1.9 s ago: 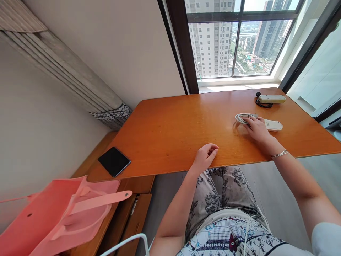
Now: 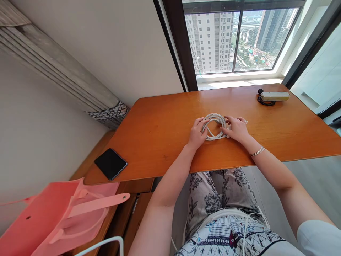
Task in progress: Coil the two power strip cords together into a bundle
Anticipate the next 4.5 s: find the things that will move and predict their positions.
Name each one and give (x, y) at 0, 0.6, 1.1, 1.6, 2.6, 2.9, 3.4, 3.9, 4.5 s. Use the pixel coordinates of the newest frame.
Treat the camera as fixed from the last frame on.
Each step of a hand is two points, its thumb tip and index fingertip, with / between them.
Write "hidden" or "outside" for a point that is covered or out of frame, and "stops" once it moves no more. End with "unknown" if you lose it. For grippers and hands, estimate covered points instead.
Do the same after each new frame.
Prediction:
white power strip with white cord: (232, 128) (232, 128) (232, 128) (234, 127) (239, 125) (241, 125) (241, 124) (241, 124) (233, 126)
left hand: (206, 128)/(210, 121) (204, 127)/(207, 122) (204, 128)/(206, 125) (218, 137)/(220, 139) (195, 122)/(199, 120) (202, 126)/(204, 125) (216, 140)/(222, 138) (217, 138)/(218, 129) (186, 118)/(197, 123)
right hand: (221, 127)/(223, 118) (223, 126)/(223, 119) (222, 126)/(223, 118) (221, 130)/(222, 119) (225, 124)/(222, 115) (217, 128)/(214, 123) (217, 127)/(214, 122) (224, 121)/(219, 117) (218, 132)/(218, 125)

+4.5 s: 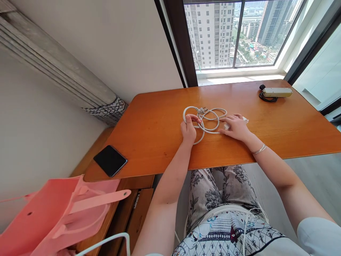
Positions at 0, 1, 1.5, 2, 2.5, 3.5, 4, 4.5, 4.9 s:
white power strip with white cord: (235, 123) (247, 112) (259, 126) (252, 126) (252, 125) (255, 124) (277, 93) (297, 106) (307, 126)
left hand: (186, 114)/(198, 120) (179, 114)/(178, 111) (196, 123)/(198, 118) (206, 129)/(206, 127) (191, 121)/(187, 114) (209, 129)/(216, 122) (189, 121)/(189, 122) (166, 125)/(167, 124) (167, 125)/(166, 123)
right hand: (219, 129)/(219, 122) (239, 108)/(241, 108) (232, 117)/(233, 110) (198, 150)/(194, 149) (241, 117)/(243, 116) (238, 115)/(236, 115) (275, 102)/(274, 101) (285, 107)/(284, 108) (280, 113)/(277, 116)

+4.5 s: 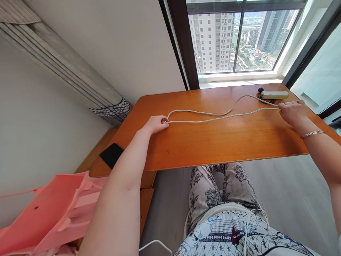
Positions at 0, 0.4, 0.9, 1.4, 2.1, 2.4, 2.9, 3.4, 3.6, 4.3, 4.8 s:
white power strip with white cord: (292, 107) (302, 125) (298, 120) (289, 116) (293, 119) stops
cream power strip with black cord: (274, 95) (274, 95) (274, 95) (274, 95) (272, 98) (251, 96) (222, 114) (226, 114) (242, 103) (253, 111) (249, 116)
left hand: (169, 125)/(169, 124) (169, 125)/(168, 124) (155, 126)/(148, 126) (159, 117)/(161, 118) (202, 123)/(204, 122) (212, 118)/(213, 113) (217, 113)/(216, 114) (212, 112)/(212, 116) (194, 104)/(194, 111) (196, 121)/(192, 113) (202, 134)/(207, 135)
right hand: (282, 108)/(282, 110) (278, 115)/(275, 117) (271, 116)/(270, 115) (263, 105)/(268, 102) (259, 94)/(258, 98) (262, 84)/(250, 91) (227, 114)/(218, 119) (224, 121)/(222, 111) (240, 110)/(242, 100) (252, 118)/(255, 108) (250, 122)/(251, 112)

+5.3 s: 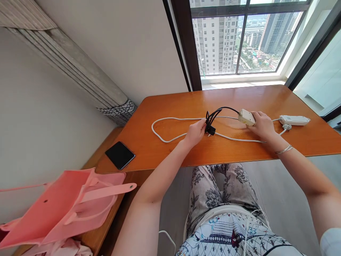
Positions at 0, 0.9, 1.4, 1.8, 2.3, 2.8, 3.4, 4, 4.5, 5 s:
cream power strip with black cord: (247, 118) (240, 126) (250, 123) (261, 122) (308, 106) (292, 120) (300, 125) (301, 126) (301, 128) (297, 130)
left hand: (206, 125)/(210, 122) (194, 114)/(194, 117) (179, 112)/(178, 115) (159, 113)/(162, 116) (145, 114)/(148, 111) (154, 126)/(159, 120) (203, 137)/(201, 115) (199, 124)/(196, 118) (195, 109)/(194, 113) (205, 102)/(201, 104)
right hand: (247, 124)/(249, 114) (242, 132)/(240, 121) (250, 129)/(250, 117) (260, 128)/(262, 118) (304, 114)/(316, 104) (294, 124)/(295, 114) (240, 129)/(241, 112) (228, 131)/(226, 126) (229, 128)/(227, 120) (229, 102)/(231, 107)

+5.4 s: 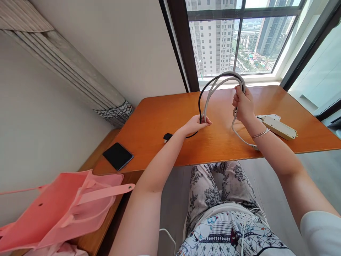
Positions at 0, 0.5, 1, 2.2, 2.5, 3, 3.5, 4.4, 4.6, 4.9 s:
white power strip with white cord: (271, 118) (267, 119) (252, 119) (246, 120) (246, 121) (238, 121) (229, 120) (217, 114) stops
cream power strip with black cord: (280, 128) (278, 130) hidden (256, 127) (256, 129) (280, 131) (267, 132) (236, 129) (234, 128) (233, 128)
left hand: (211, 125)/(208, 122) (204, 132)/(204, 127) (198, 132)/(198, 129) (214, 127)/(210, 127) (218, 129)/(212, 129) (239, 132)/(236, 133) (234, 117)/(230, 116) (205, 112)/(204, 120) (209, 113)/(205, 121) (211, 115)/(205, 123)
right hand: (234, 81)/(235, 89) (248, 71)/(241, 78) (256, 64)/(257, 71) (238, 49)/(242, 59) (236, 50)/(250, 61) (252, 65)/(247, 83) (256, 94)/(252, 111) (251, 128)/(253, 126) (251, 126)/(259, 110) (255, 125)/(254, 119)

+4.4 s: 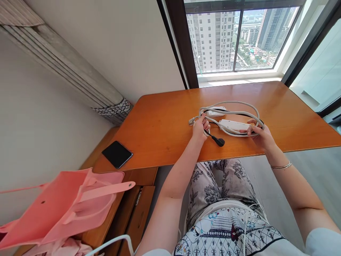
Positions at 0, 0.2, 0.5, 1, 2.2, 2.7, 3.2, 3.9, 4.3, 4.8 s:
white power strip with white cord: (216, 112) (215, 111) (215, 111) (212, 113) (211, 110) (212, 110) (214, 109) (214, 111) (216, 114) (232, 134)
cream power strip with black cord: (235, 127) (234, 126) (232, 126) (229, 127) (221, 126) (235, 129) (236, 129) (237, 130) (240, 131) (236, 141)
left hand: (204, 109)/(203, 118) (208, 111)/(204, 119) (210, 112)/(204, 120) (207, 119)/(207, 118) (188, 116)/(207, 120) (195, 116)/(210, 113) unknown
right hand: (250, 126)/(253, 123) (251, 124)/(259, 107) (255, 122)/(254, 117) (238, 128)/(238, 128) (218, 128)/(213, 129) (205, 133)/(205, 129) (209, 130)/(213, 132) (213, 128)/(211, 129) (212, 130)/(212, 132) (209, 102)/(203, 98)

